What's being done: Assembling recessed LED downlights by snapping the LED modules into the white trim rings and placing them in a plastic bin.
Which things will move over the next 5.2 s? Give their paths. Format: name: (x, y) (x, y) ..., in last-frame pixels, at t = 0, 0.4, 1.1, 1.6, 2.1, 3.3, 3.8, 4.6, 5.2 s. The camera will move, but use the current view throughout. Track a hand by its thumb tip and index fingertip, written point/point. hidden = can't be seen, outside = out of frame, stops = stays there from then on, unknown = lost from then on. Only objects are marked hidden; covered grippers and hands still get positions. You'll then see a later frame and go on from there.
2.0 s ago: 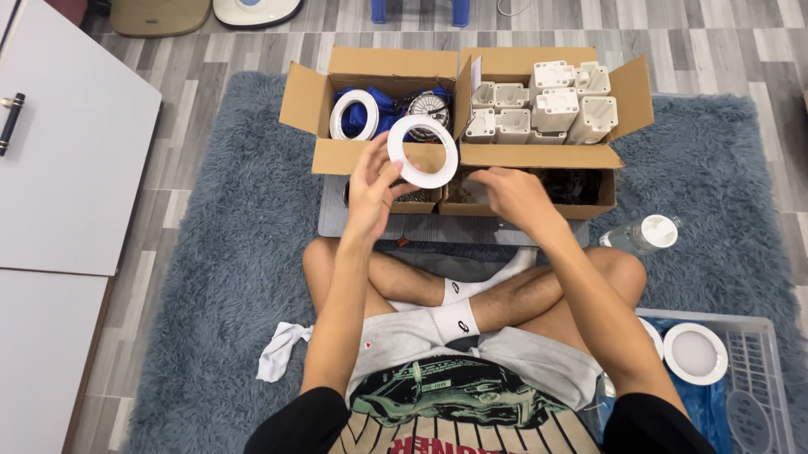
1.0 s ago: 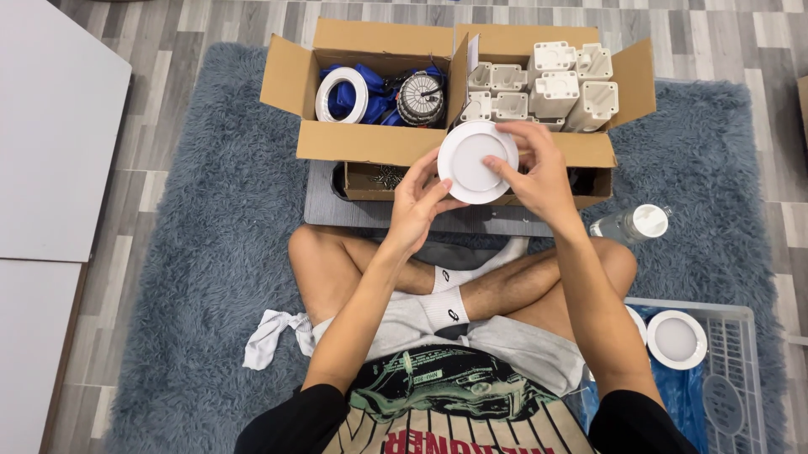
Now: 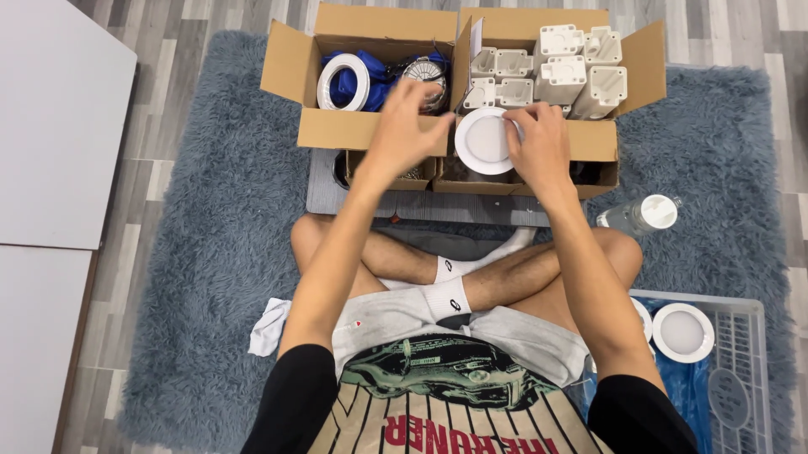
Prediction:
finned gray LED module: (424, 79) (423, 87) (407, 92) (458, 168) (422, 158) (435, 131) (487, 115) (484, 128) (487, 126)
left hand: (448, 117)/(439, 90) (421, 114)/(425, 62) (421, 127)/(393, 61) (473, 205)/(450, 147) (442, 194)/(420, 138) (435, 153)/(425, 105) (473, 125)/(468, 101) (477, 134)/(470, 124) (481, 137)/(467, 125)
right hand: (506, 121)/(504, 117) (491, 234)/(485, 209) (502, 418)/(504, 400) (482, 218)/(496, 177) (452, 171)/(445, 173) (453, 159)/(458, 133) (513, 126)/(526, 87) (505, 130)/(502, 118) (505, 136)/(503, 121)

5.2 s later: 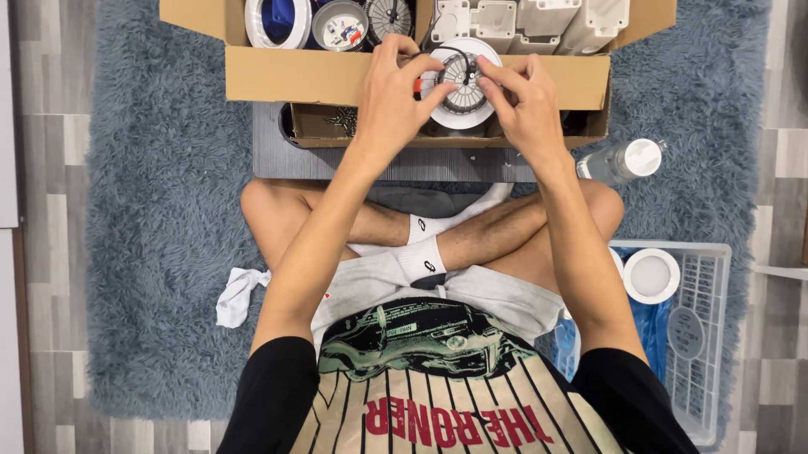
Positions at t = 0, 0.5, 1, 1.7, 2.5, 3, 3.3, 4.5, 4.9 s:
white trim ring: (462, 84) (472, 92) (496, 113) (474, 322) (467, 353) (492, 308) (493, 291) (665, 298) (657, 289)
finned gray LED module: (461, 83) (469, 90) (481, 96) (455, 268) (452, 309) (471, 280) (471, 269) (661, 301) hidden
left hand: (453, 88)/(436, 72) (456, 120)/(484, 47) (472, 134)/(498, 65) (458, 320)/(475, 240) (458, 331)/(460, 269) (481, 304)/(477, 248) (480, 291)/(483, 240) (402, 436)/(407, 434) (393, 391)/(403, 390)
right hand: (482, 85)/(480, 66) (482, 86)/(484, 66) (494, 108)/(525, 69) (443, 313)/(490, 210) (454, 361)/(480, 254) (490, 317)/(498, 224) (517, 275)/(495, 230) (666, 311)/(671, 308) (680, 292)/(692, 296)

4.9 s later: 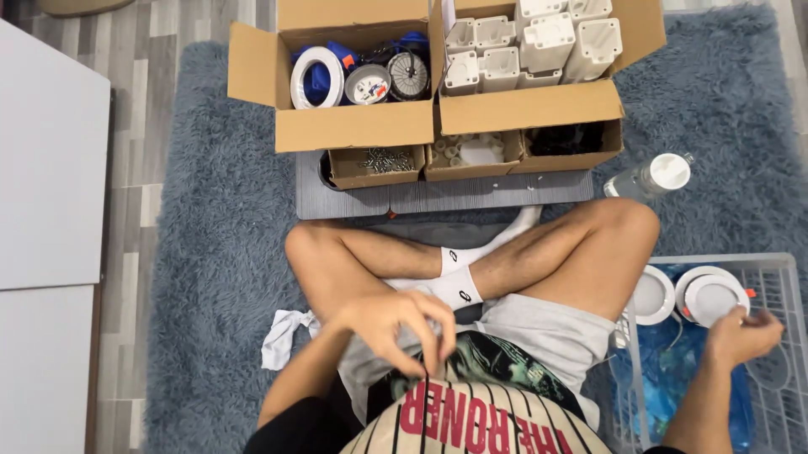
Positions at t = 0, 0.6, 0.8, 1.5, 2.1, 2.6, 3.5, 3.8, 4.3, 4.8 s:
white trim ring: (317, 78) (315, 49) (313, 48) (352, 65) (408, 114) (446, 126) (450, 133) (446, 144) (443, 143) (467, 131)
frosted diffuser disc: (481, 151) (481, 151) (476, 147) (462, 133) (483, 108) (452, 133) (448, 138) (445, 149) (442, 146) (467, 132)
left hand: (419, 373)/(427, 369) (340, 60)/(323, 37) (332, 63)/(322, 46) (325, 85)/(307, 52) (382, 137)/(376, 103) (415, 144)/(412, 107) (422, 147)/(418, 111) (433, 150)/(420, 121) (431, 148)/(415, 113) (482, 170)/(458, 103)
right hand: (746, 303)/(762, 307) (473, 159)/(471, 143) (446, 141)/(459, 149) (485, 124)/(476, 119) (506, 97)/(510, 70) (477, 118)/(480, 93) (461, 125)/(478, 72) (459, 136)/(469, 93) (467, 129)/(469, 94) (489, 110)/(495, 75)

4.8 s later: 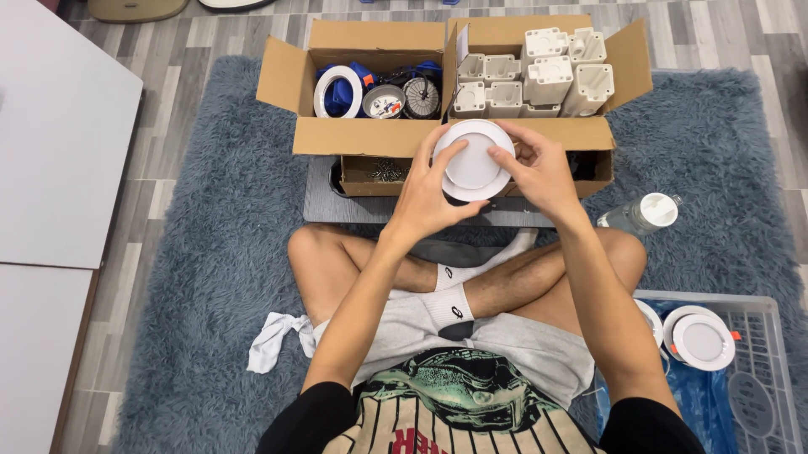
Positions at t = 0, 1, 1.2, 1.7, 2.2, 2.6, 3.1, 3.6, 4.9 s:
white trim ring: (473, 160) (456, 142) stops
frosted diffuser disc: (473, 160) (454, 143) stops
finned gray LED module: (422, 97) (422, 97) (422, 97) (422, 97) (422, 97) (422, 97) (422, 97) (405, 100) (374, 31)
left hand: (483, 202)/(465, 142) (456, 141)/(444, 113) (414, 92)/(395, 61) (405, 106)/(393, 72) (401, 103)/(389, 70) (362, 84)/(353, 77) (357, 65)/(359, 62) (411, 118)/(402, 82) (368, 31)/(376, 13)
right hand: (491, 152)/(497, 123) (523, 156)/(523, 146) (529, 160)/(526, 147) (530, 169)/(527, 158) (528, 175)/(525, 164) (555, 184)/(551, 172) (619, 245)/(622, 239) (596, 249)/(598, 243) (595, 245)/(597, 239)

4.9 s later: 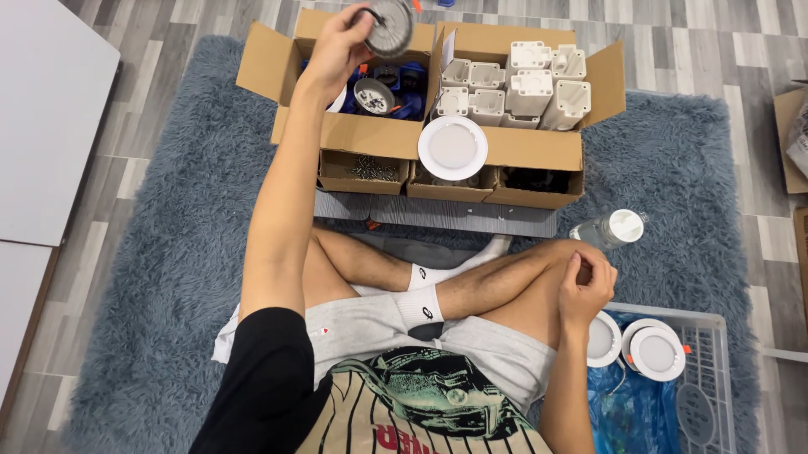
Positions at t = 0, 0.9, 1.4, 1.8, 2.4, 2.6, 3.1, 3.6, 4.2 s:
white trim ring: (452, 148) (452, 148) (452, 148) (452, 148) (452, 148) (452, 148) (462, 149) (471, 160) (461, 261)
finned gray LED module: (388, 25) (466, 171) (462, 134) (454, 137) (452, 139) (453, 141) (458, 153) (461, 158) (450, 252)
left hand: (371, 25)/(381, 8) (457, 171)/(466, 144) (459, 141)/(457, 102) (445, 140)/(440, 112) (441, 144)/(437, 117) (444, 147)/(440, 120) (459, 175)/(471, 121) (468, 185)/(475, 125) (463, 291)/(467, 214)
right hand: (576, 258)/(577, 253) (489, 173)/(489, 156) (486, 134)/(491, 117) (472, 134)/(472, 121) (469, 136)/(470, 123) (468, 139)/(469, 124) (466, 141)/(474, 126) (485, 162)/(514, 126) (448, 310)/(487, 199)

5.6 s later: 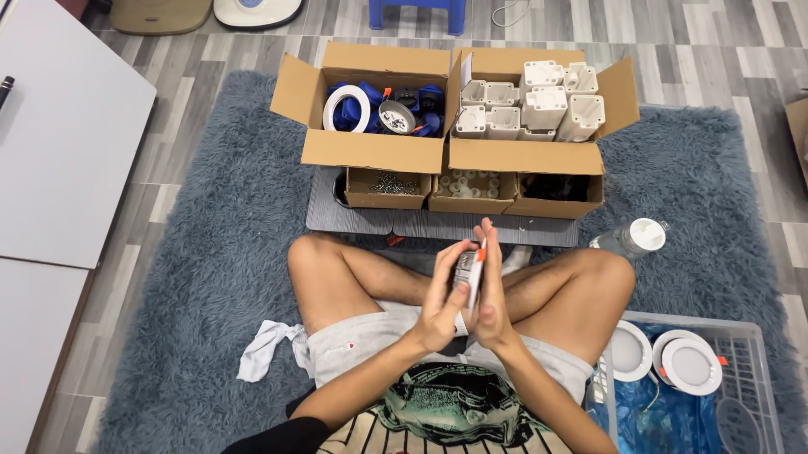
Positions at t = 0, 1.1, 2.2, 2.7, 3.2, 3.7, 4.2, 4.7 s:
white trim ring: (477, 274) (460, 286) (671, 303) (755, 391) (780, 453) (629, 360) (621, 359) (620, 356)
frosted diffuser disc: hidden (460, 290) (671, 303) (755, 391) (780, 453) (628, 360) (619, 359) (619, 356)
finned gray LED module: (463, 271) (461, 272) (671, 314) hidden hidden hidden hidden hidden
left hand: (465, 286)/(468, 241) (436, 282)/(446, 262) (451, 305)/(458, 284) (443, 292)/(444, 278) (454, 309)/(454, 300) (443, 303)/(445, 288) (386, 129)/(383, 123) (361, 133)/(345, 110)
right hand: (484, 314)/(493, 229) (471, 309)/(479, 271) (689, 311)/(688, 296) (764, 409)/(748, 385) outside (642, 372)/(645, 367) (633, 367)/(641, 388) (625, 272)/(640, 268)

